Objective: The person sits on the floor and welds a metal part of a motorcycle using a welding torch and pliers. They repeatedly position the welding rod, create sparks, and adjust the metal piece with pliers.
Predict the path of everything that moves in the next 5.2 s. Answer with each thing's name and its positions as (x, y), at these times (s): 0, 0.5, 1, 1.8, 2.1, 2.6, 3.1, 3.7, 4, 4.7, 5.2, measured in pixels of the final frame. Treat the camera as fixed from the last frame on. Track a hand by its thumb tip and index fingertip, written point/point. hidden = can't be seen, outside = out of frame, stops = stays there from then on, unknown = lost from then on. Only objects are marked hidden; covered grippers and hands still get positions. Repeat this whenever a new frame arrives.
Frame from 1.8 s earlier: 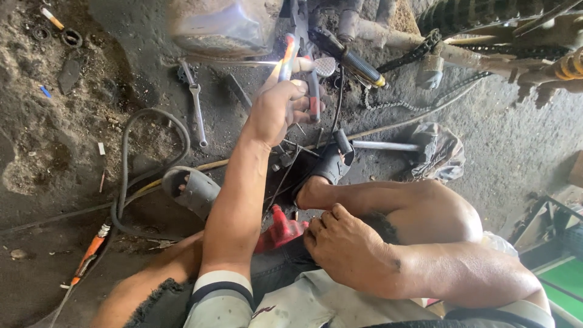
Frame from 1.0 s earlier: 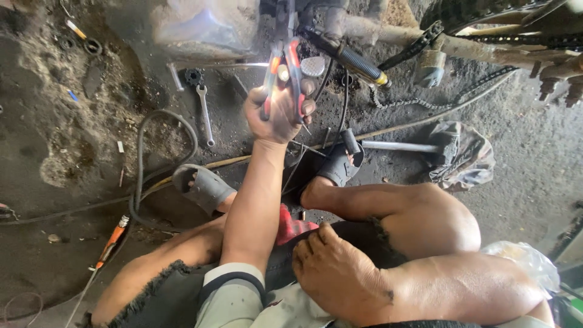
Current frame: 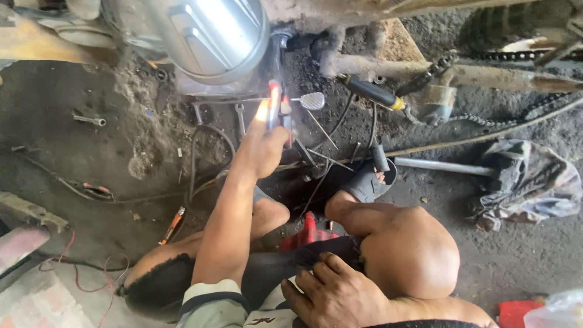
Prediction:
red and black pliers: (278, 91) (269, 101) (253, 113) (250, 117) (253, 138) (259, 129) (261, 141) (257, 157) (267, 165) stops
silver combination wrench: (241, 119) (241, 119) (241, 119) (241, 119) (241, 119) (241, 119) (241, 119) (241, 119) (239, 115) (244, 66) (244, 54)
left hand: (284, 132)/(290, 114) (272, 130)/(291, 112) (269, 135)/(286, 114) (264, 137)/(296, 109) (275, 155)/(294, 131) (277, 133)/(289, 122) (278, 146)/(284, 135) (260, 148)/(249, 145) (250, 139)/(238, 129) (230, 95)/(233, 70) (221, 81)/(227, 58)
right hand: (296, 290)/(289, 284) (298, 302)/(286, 285) (293, 314)/(281, 287) outside/(283, 288) (291, 326)/(282, 291) (299, 322)/(286, 300) (297, 324)/(283, 299) (289, 326)/(277, 296) (298, 311)/(285, 286) (302, 312)/(288, 291) (297, 312)/(285, 291)

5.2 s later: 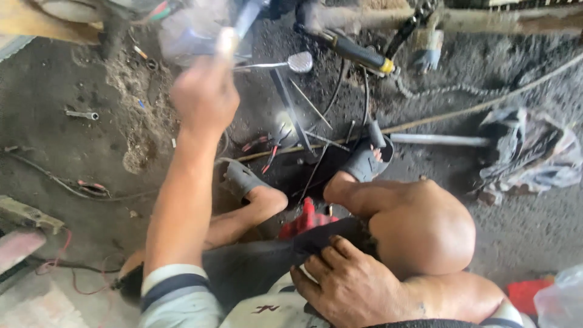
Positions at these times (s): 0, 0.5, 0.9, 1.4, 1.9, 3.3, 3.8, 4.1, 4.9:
silver combination wrench: (242, 26) (246, 63) (253, 110) hidden hidden hidden hidden hidden hidden
left hand: (220, 58)/(225, 30) (240, 78)/(241, 48) (229, 102)/(232, 66) unknown
right hand: (306, 286)/(293, 267) (298, 305)/(285, 290) outside/(291, 321) (274, 264)/(272, 249) (233, 229)/(239, 237) (310, 240)/(303, 216) (323, 235)/(319, 207) (324, 232)/(318, 208) (327, 228)/(323, 208)

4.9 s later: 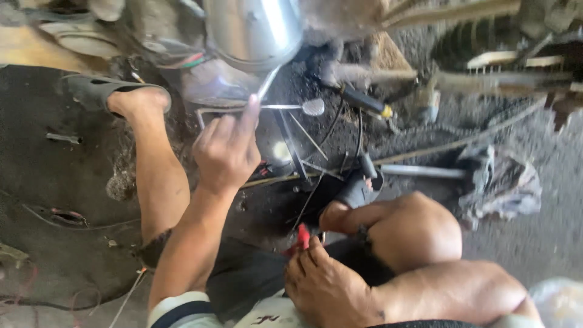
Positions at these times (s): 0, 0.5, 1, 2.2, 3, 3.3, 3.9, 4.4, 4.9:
silver combination wrench: (267, 84) (271, 87) (274, 82) (278, 82) (273, 85) (288, 74) (288, 66) (291, 67) (281, 87)
left hand: (241, 120)/(254, 100) (255, 115)/(264, 96) (255, 112)/(267, 95) (265, 107)/(272, 91) (266, 118)/(263, 95) (284, 103)/(279, 83) (291, 93)/(280, 76) (293, 95)/(282, 78) (283, 121)/(295, 130)
right hand: (294, 286)/(291, 266) (296, 284)/(292, 264) (296, 282)/(292, 262) (288, 280)/(286, 262) (296, 281)/(291, 263) (296, 275)/(295, 260) (297, 275)/(291, 253) (301, 277)/(295, 252) (292, 288)/(289, 270)

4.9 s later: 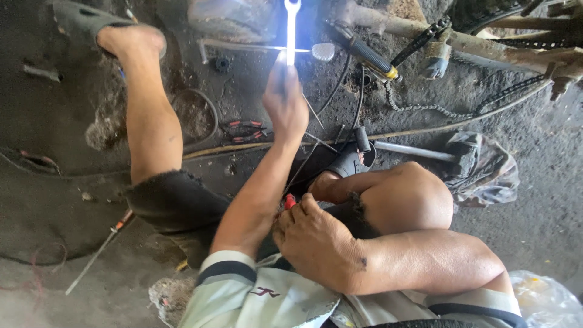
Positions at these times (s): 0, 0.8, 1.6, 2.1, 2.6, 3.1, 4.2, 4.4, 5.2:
silver combination wrench: (291, 36) (246, 128) (246, 128) (246, 128) (246, 128) (246, 128) hidden hidden hidden
yellow welding electrode holder with rod: hidden (181, 136) (102, 318) (146, 224) (185, 217) (257, 176) (260, 150) (263, 149) (263, 146)
left hand: (291, 71)/(300, 85) (206, 177)/(211, 180) (140, 299)/(133, 300) outside (205, 249)/(211, 214) (263, 213)/(249, 213) (270, 188)/(258, 180) (272, 187)/(260, 184) (276, 186)/(263, 183)
right hand: (287, 238)/(284, 223) (386, 272)/(404, 239) (242, 200)/(243, 175) (190, 311)/(175, 241) (213, 268)/(191, 213) (239, 224)/(234, 190) (242, 191)/(238, 173) (245, 186)/(240, 167) (251, 180)/(244, 158)

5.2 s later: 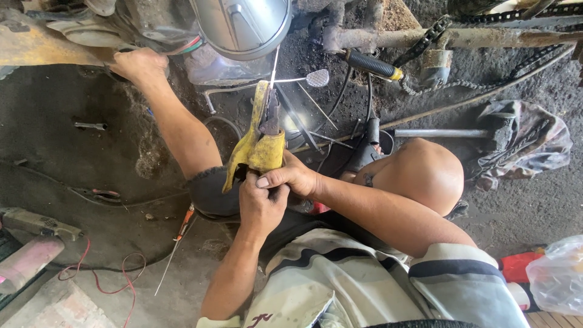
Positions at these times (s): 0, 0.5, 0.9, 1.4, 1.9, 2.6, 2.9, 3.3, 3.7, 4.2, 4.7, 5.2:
right hand: (253, 182)/(246, 160) (254, 180)/(245, 159) (253, 182)/(243, 160) (254, 180)/(244, 159) (255, 180)/(245, 159) (252, 181)/(244, 160) (253, 183)/(245, 163) (254, 181)/(247, 162) (256, 186)/(246, 166) (257, 185)/(248, 162) (253, 182)/(246, 163) (258, 191)/(251, 176)

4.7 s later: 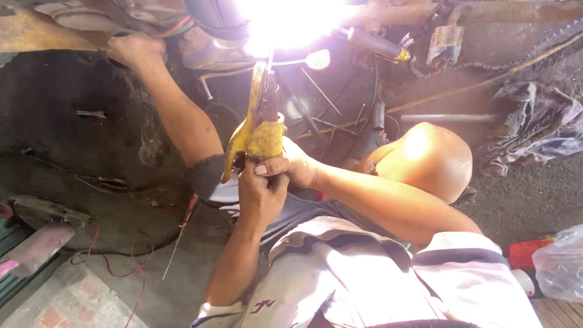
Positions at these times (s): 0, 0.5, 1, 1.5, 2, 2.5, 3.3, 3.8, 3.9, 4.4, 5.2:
right hand: (248, 167)/(241, 148) (253, 176)/(246, 160) (253, 171)/(246, 153) (255, 169)/(245, 150) (254, 170)/(245, 147) (252, 168)/(244, 148) (254, 176)/(246, 158) (255, 170)/(246, 154) (256, 170)/(246, 154) (255, 168)/(246, 153) (256, 167)/(247, 150)

